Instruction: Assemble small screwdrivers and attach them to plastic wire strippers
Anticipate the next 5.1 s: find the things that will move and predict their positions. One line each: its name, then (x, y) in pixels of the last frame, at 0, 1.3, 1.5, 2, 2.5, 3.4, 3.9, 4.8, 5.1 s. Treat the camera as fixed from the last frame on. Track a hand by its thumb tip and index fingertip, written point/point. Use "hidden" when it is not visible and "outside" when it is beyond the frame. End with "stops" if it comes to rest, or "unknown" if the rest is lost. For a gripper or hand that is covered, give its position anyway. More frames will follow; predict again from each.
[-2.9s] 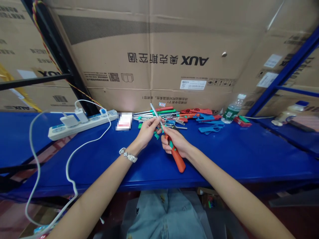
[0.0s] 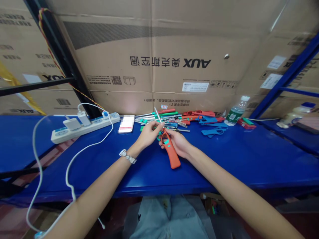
orange utility lighter with green trigger: (170, 149) (164, 134) (164, 130) (161, 112) (158, 112) (161, 108) (164, 107) (191, 107) (190, 112)
silver metal lighter tube: (158, 116) (149, 108) (148, 107) (145, 107) hidden hidden hidden hidden hidden
left hand: (166, 125)/(162, 128) (163, 125)/(161, 120) (162, 119)/(162, 117) (154, 111)/(156, 111) (147, 113)/(148, 112) (146, 99)/(146, 99) (155, 103)/(156, 103) (187, 107)/(187, 104) (185, 114)/(186, 114)
right hand: (163, 129)/(159, 130) (162, 134)/(159, 123) (161, 129)/(159, 120) (161, 111)/(157, 110) (159, 110)/(156, 107) (164, 113)/(159, 106) (168, 109)/(166, 105) (200, 107)/(195, 106) (197, 113)/(192, 109)

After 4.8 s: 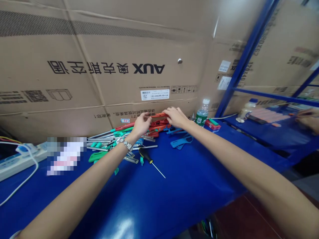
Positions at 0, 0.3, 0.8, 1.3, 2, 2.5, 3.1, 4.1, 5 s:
orange utility lighter with green trigger: (159, 118) (159, 122) (162, 121) (166, 123) (162, 127) stops
orange utility lighter with green trigger: hidden hidden hidden hidden (143, 133) (119, 189) (123, 185) (116, 188) (117, 189)
black and yellow screwdriver: (151, 161) (151, 161) (151, 161) (151, 161) (151, 161) (151, 161) (150, 161) (129, 157) (130, 159)
left hand: (152, 119)/(151, 115) (152, 127)/(153, 127) (158, 131)/(156, 127) (158, 126)/(157, 125) (137, 136)/(138, 133) (111, 197)/(111, 195) (136, 185)/(133, 181) (135, 183)/(133, 178) (135, 182)/(134, 176)
right hand: (167, 117)/(162, 115) (166, 123)/(160, 118) (168, 123)/(165, 121) (163, 127)/(164, 125) (153, 131)/(151, 134) (133, 190)/(135, 180) (144, 158)/(150, 158) (120, 163)/(130, 156) (121, 168)/(130, 158)

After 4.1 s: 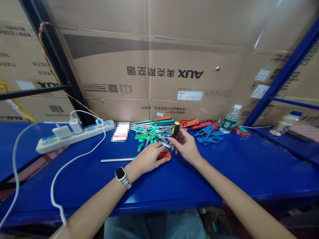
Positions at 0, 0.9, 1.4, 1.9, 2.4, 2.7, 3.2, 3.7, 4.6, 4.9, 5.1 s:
orange utility lighter with green trigger: (160, 156) (161, 156) (161, 156) (161, 157) (161, 157) (161, 156) (161, 156) (157, 164) stops
left hand: (170, 159)/(168, 156) (171, 158)/(168, 155) (171, 159)/(168, 155) (171, 158)/(168, 155) (171, 158)/(167, 155) (171, 158)/(167, 156) (171, 158)/(170, 154) (176, 125)/(178, 122) (179, 127)/(179, 128) (181, 129)/(170, 129) (178, 126)/(179, 126)

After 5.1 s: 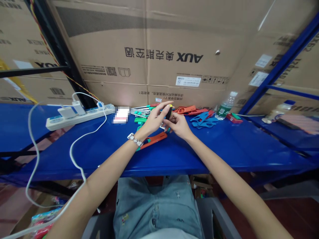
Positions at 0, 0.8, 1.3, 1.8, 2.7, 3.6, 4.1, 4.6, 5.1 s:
left hand: (172, 106)/(173, 108) (173, 107)/(170, 109) (172, 106)/(173, 109) (171, 105)/(173, 108) (171, 105)/(172, 106) (174, 106)/(166, 109) (175, 108)/(166, 108) stops

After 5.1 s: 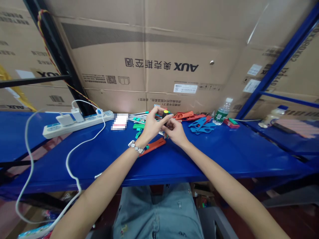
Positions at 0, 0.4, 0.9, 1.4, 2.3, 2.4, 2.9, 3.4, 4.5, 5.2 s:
orange utility lighter with green trigger: (152, 146) (152, 146) (152, 146) (152, 146) (152, 146) (152, 146) (152, 146) (149, 145) (156, 136) (157, 137)
black and yellow screwdriver: (165, 120) (165, 121) (166, 120) (165, 120) (176, 134) (175, 136) (176, 136) hidden (183, 149) (183, 149)
left hand: (173, 114)/(166, 113) (172, 113)/(167, 115) (171, 114)/(167, 113) (173, 115)/(165, 114) (163, 139)/(164, 139) (163, 139)/(163, 139) (163, 137)/(163, 139) (163, 136)/(162, 138) (165, 130)/(164, 132) (166, 131)/(165, 134)
right hand: (159, 126)/(166, 127) (158, 126)/(164, 126) (160, 126)/(165, 125) (159, 126)/(165, 125) (172, 135)/(178, 137) (171, 137)/(177, 139) (170, 134)/(176, 134) (161, 146)/(162, 137) (161, 136)/(164, 135) (161, 139)/(165, 137)

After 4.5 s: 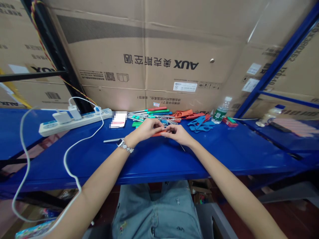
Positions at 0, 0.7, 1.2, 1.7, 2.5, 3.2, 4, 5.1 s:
orange utility lighter with green trigger: (156, 134) (157, 135) (149, 139) (150, 140) (156, 131) (159, 129) (157, 134) (161, 152)
left hand: (165, 128)/(164, 130) (166, 130)/(164, 132) (156, 126)/(155, 128) (153, 129)/(154, 132) (147, 109)/(147, 110) (154, 107)/(158, 113) (151, 102)/(155, 112) (142, 99)/(147, 110)
right hand: (161, 134)/(163, 133) (160, 137)/(164, 135) (161, 143)/(166, 138) (162, 145)/(165, 140) (161, 134)/(163, 131) (161, 126)/(156, 124) (154, 134)/(155, 135) (147, 130)/(153, 137)

